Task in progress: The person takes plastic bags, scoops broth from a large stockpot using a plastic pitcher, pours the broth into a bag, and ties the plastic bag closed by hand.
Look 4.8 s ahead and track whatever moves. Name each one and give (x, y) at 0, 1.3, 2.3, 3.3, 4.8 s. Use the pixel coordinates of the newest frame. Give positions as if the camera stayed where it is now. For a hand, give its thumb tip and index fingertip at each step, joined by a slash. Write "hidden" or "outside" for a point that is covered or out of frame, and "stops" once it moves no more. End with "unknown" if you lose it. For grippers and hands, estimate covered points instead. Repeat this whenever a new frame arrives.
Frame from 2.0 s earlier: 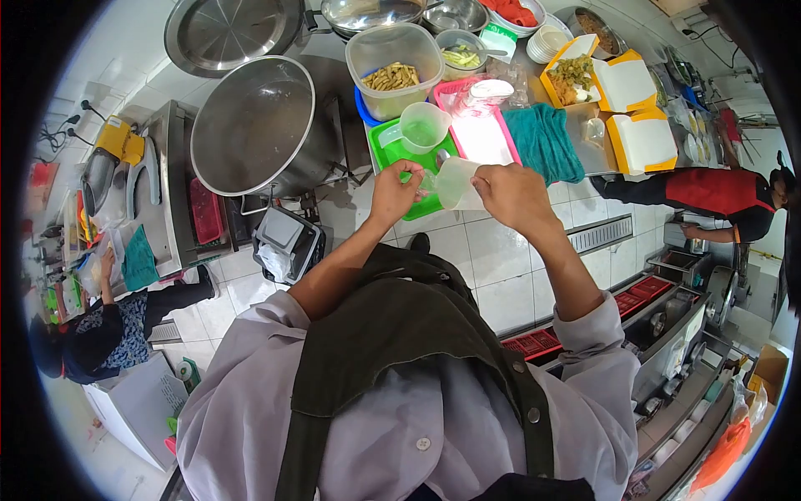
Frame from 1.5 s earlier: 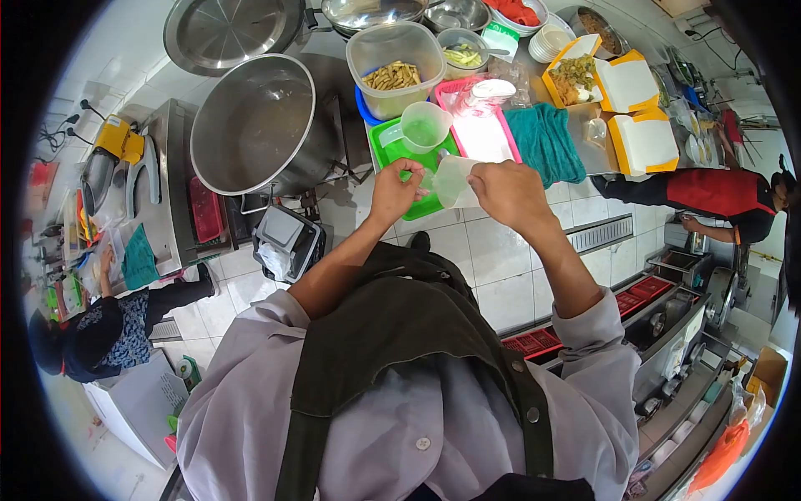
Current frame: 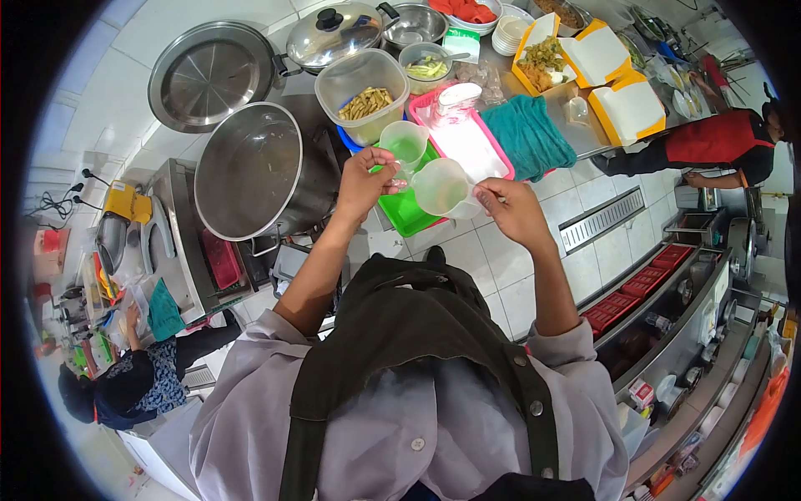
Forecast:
translucent plastic pitcher: (442, 188) (429, 187) (405, 187) stops
small clear plastic bag: (400, 179) (408, 194) (402, 107) (584, 145) (597, 118)
left hand: (396, 165)/(393, 159) (408, 181)/(408, 178) (403, 84)/(394, 77) (579, 138)/(580, 134) (594, 112)/(590, 106)
right hand: (479, 189)/(477, 194) (444, 181)/(456, 182) (430, 209)/(427, 210) (591, 186)/(585, 182) (603, 123)/(603, 121)

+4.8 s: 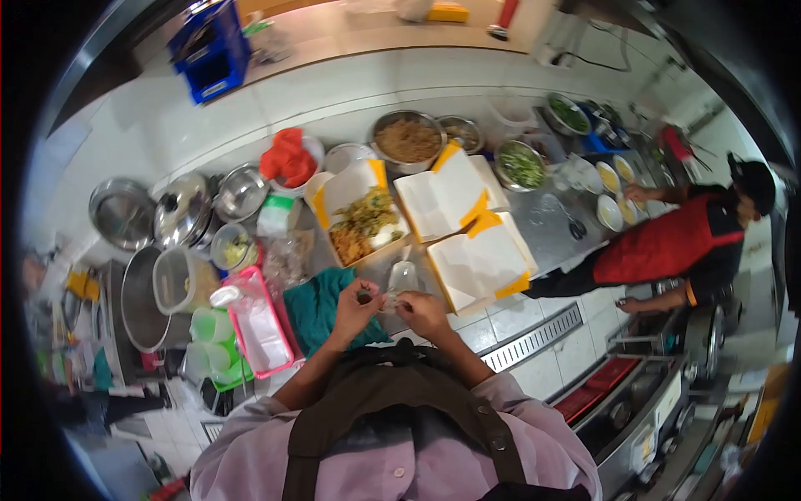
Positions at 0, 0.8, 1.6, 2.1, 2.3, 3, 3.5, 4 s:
left hand: (383, 297)/(379, 290) (399, 312)/(399, 293) (393, 307)/(393, 290) (389, 306)/(389, 301) (387, 305)/(388, 299) (386, 308)/(391, 301) (380, 294)/(383, 294) (383, 293)/(388, 299)
right hand: (400, 307)/(402, 302) (391, 303)/(393, 298) (391, 293)/(388, 288) (395, 309)/(389, 295) (403, 291)/(407, 286) (398, 296)/(394, 287) (405, 281)/(399, 282) (393, 286)/(390, 284)

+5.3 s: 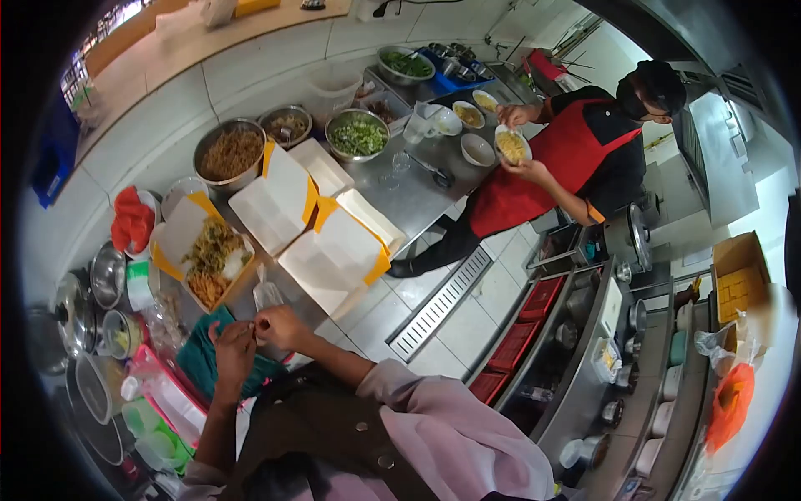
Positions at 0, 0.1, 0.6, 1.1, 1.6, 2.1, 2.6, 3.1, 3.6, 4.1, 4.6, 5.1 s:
left hand: (251, 339)/(252, 328) (251, 338)/(251, 330) (250, 337)/(248, 332) (250, 321)/(250, 316) (248, 321)/(246, 316) (253, 336)/(253, 329) (252, 335)/(248, 328) (253, 333)/(251, 319) (253, 330)/(246, 325) (252, 331)/(244, 334) (248, 330)/(235, 339) (246, 332)/(235, 331)
right hand: (259, 332)/(259, 326) (258, 328)/(258, 324) (254, 330)/(255, 325) (262, 324)/(254, 317) (255, 318)/(249, 309) (261, 328)/(258, 327) (255, 328)/(252, 321) (256, 333)/(257, 328) (251, 329)/(252, 324) (257, 329)/(258, 322) (255, 335)/(254, 329) (251, 337)/(248, 328)

